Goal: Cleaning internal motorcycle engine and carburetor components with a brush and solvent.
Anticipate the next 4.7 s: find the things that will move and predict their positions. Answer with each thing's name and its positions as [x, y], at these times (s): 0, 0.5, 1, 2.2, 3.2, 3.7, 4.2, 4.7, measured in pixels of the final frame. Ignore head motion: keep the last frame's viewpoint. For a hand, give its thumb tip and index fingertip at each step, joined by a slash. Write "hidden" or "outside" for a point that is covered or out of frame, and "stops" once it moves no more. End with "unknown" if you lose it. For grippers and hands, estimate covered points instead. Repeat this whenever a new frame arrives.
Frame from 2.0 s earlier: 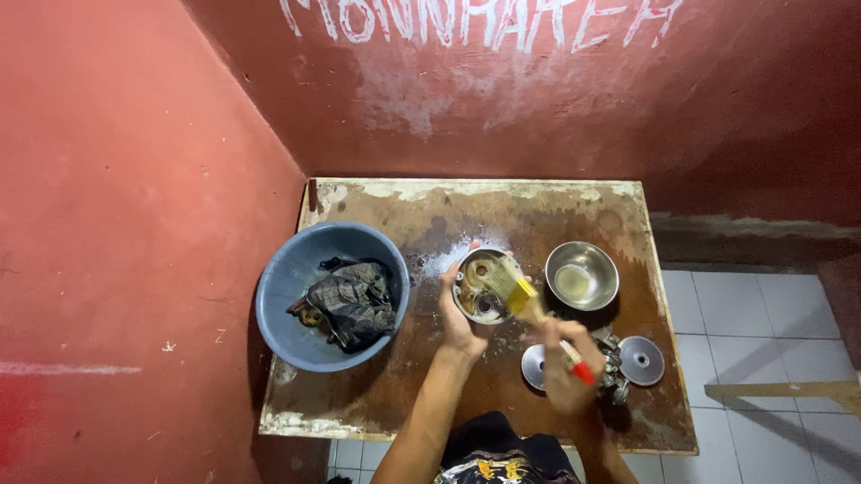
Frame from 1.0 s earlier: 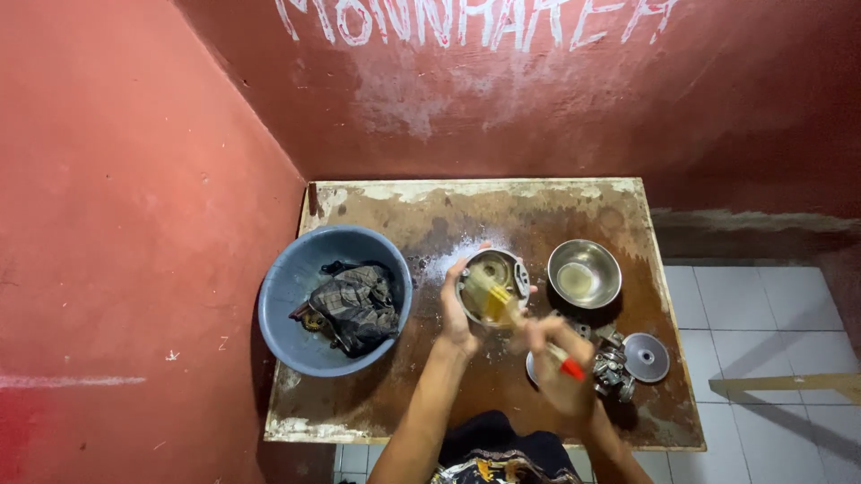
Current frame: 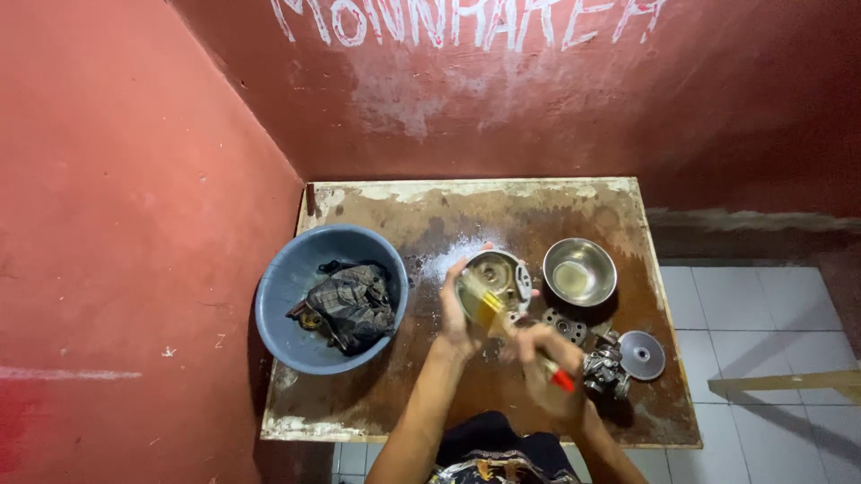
round metal engine cover: [492, 288] [489, 291] [483, 288] [484, 296] [488, 299] [488, 304] [495, 299] [500, 314]
paintbrush with red-tipped handle: [515, 333] [547, 306] [517, 328] [542, 313] [529, 327] [537, 329] [521, 337] [552, 312]
left hand: [460, 260]/[497, 244] [456, 261]/[490, 248] [449, 260]/[488, 245] [447, 269]/[482, 252] [454, 272]/[491, 253] [456, 272]/[493, 259] [464, 264]/[503, 253] [472, 267]/[520, 278]
right hand: [521, 344]/[522, 355] [561, 297]/[546, 308] [522, 327]/[517, 340] [552, 321]/[543, 327] [542, 328]/[532, 335] [559, 365]/[558, 340] [528, 344]/[524, 349] [572, 313]/[558, 316]

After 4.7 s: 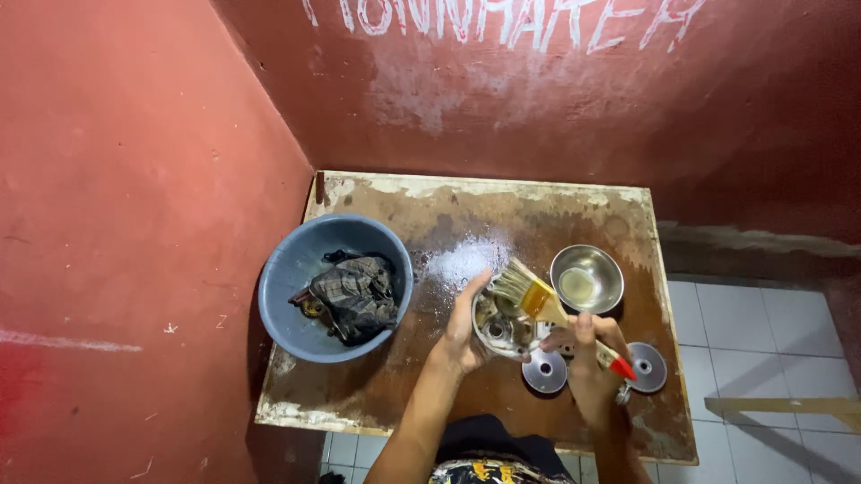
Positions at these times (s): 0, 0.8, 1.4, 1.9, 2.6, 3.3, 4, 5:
round metal engine cover: [510, 320] [495, 299] [487, 293] [493, 296] [502, 305] [498, 302] [493, 297] [496, 293]
paintbrush with red-tipped handle: [562, 321] [531, 358] [527, 353] [574, 322] [549, 341] [533, 348] [519, 362] [513, 355]
left hand: [485, 271]/[533, 285] [465, 265]/[501, 254] [455, 266]/[489, 248] [458, 268]/[491, 252] [467, 273]/[506, 257] [466, 265]/[514, 254] [460, 264]/[495, 248] [466, 260]/[501, 248]
right hand: [584, 324]/[569, 326] [539, 367]/[532, 364] [532, 366]/[526, 371] [591, 324]/[577, 328] [576, 365]/[562, 357] [527, 346]/[535, 333] [517, 379]/[508, 351] [515, 362]/[503, 347]

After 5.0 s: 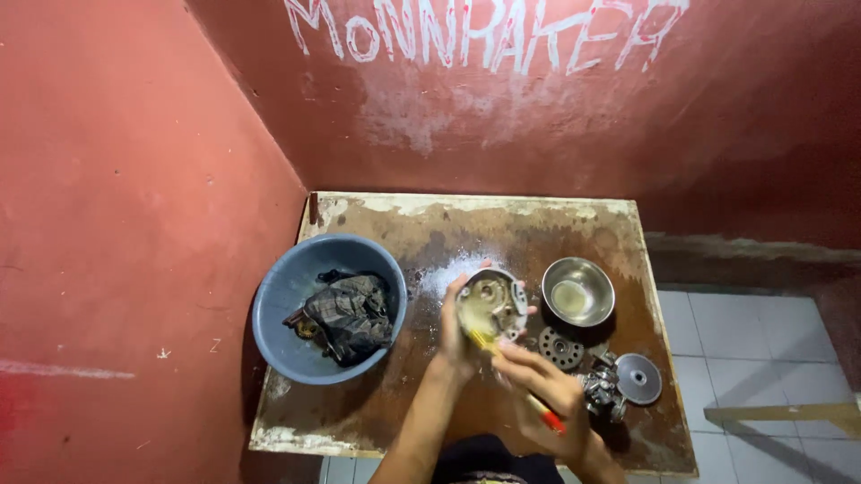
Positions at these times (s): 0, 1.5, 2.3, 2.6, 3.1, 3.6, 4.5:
paintbrush with red-tipped handle: [510, 368] [531, 341] [529, 374] [523, 383] [529, 355] [547, 344] [541, 352]
right hand: [512, 375]/[499, 361] [524, 347]/[520, 333] [524, 378]/[517, 369] [521, 403]/[509, 373] [526, 362]/[519, 355] [538, 348]/[538, 337] [535, 362]/[534, 347]

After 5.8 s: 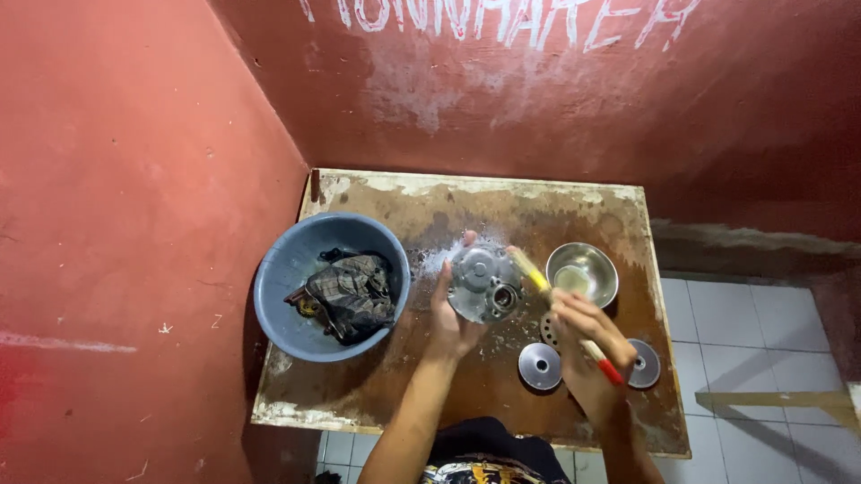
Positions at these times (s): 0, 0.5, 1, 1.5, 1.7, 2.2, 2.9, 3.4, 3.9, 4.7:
round metal engine cover: [484, 284] [497, 291] [497, 298] [506, 297] [504, 301] [503, 294] [496, 300] [499, 287] [490, 288] [480, 271]
paintbrush with red-tipped handle: [565, 312] [517, 331] [550, 307] [504, 358] [551, 304] [522, 350] [540, 325] [513, 346] [527, 309] [502, 317]
left hand: [444, 261]/[471, 235] [458, 260]/[503, 243] [455, 265]/[509, 266] [460, 263]/[513, 253] [464, 267]/[516, 264] [458, 262]/[510, 252] [455, 270]/[502, 254] [457, 257]/[504, 245] [449, 256]/[503, 251] [442, 238]/[489, 231]
right hand: [554, 315]/[556, 302] [510, 349]/[504, 328] [539, 315]/[540, 300] [498, 368]/[495, 352] [519, 358]/[517, 343] [517, 363]/[511, 347] [529, 329]/[529, 322] [508, 358]/[501, 339] [521, 314]/[521, 298] [495, 319]/[488, 310]

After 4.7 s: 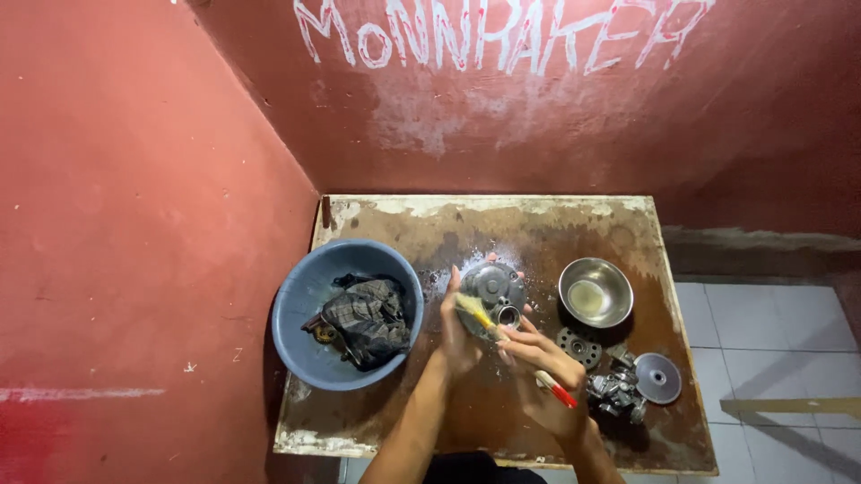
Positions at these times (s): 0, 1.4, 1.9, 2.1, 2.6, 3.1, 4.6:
round metal engine cover: [490, 298] [515, 281] [520, 280] [522, 272] [508, 282] [504, 300] [486, 304]
paintbrush with red-tipped handle: [515, 350] [557, 316] [573, 299] [570, 325] [561, 312] [545, 341] [532, 350]
left hand: [450, 268]/[497, 257] [473, 257]/[520, 238] [478, 251]/[527, 234] [477, 246]/[522, 227] [464, 254]/[512, 234] [468, 271]/[510, 253] [450, 276]/[494, 258]
right hand: [508, 351]/[501, 343] [545, 321]/[544, 308] [563, 302]/[558, 290] [555, 326]/[554, 314] [554, 316]/[549, 307] [540, 346]/[533, 334] [522, 350]/[521, 342]

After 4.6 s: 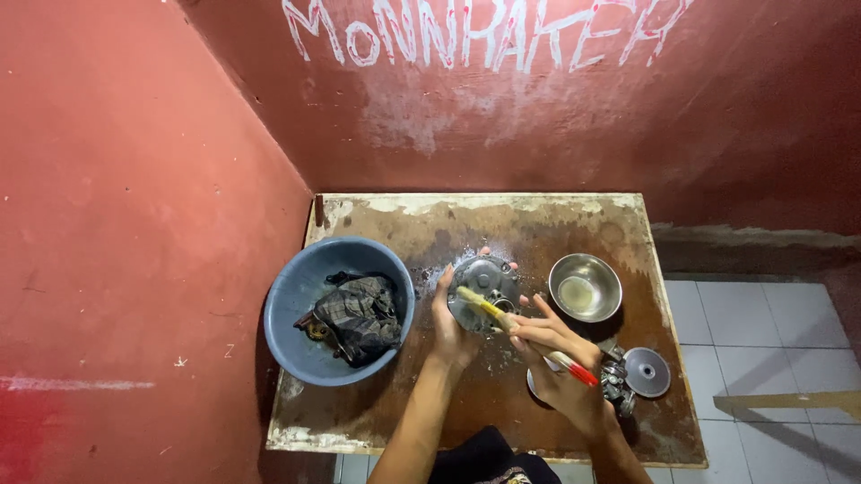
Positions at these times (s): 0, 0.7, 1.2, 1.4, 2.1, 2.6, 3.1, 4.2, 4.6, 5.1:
round metal engine cover: [483, 293] [469, 285] [462, 282] [462, 275] [464, 271] [479, 282] [505, 306] [515, 333] [508, 329] [497, 329]
paintbrush with red-tipped handle: [526, 335] [510, 327] [510, 293] [502, 306] [511, 290] [513, 328] [570, 336] [578, 333] [557, 347] [549, 341]
left hand: [448, 266]/[490, 249] [435, 258]/[479, 243] [427, 253]/[471, 241] [425, 249]/[472, 236] [426, 243]/[471, 228] [443, 254]/[484, 244] [469, 284]/[508, 271] [482, 308]/[511, 287] [475, 306]/[505, 284] [464, 307]/[493, 287]
right hand: [516, 336]/[515, 327] [505, 330]/[498, 319] [503, 299]/[498, 286] [495, 308]/[490, 299] [506, 295]/[498, 282] [506, 338]/[499, 324] [565, 335]/[563, 326] [583, 328]/[582, 327] [560, 348]/[560, 347] [550, 338]/[546, 335]

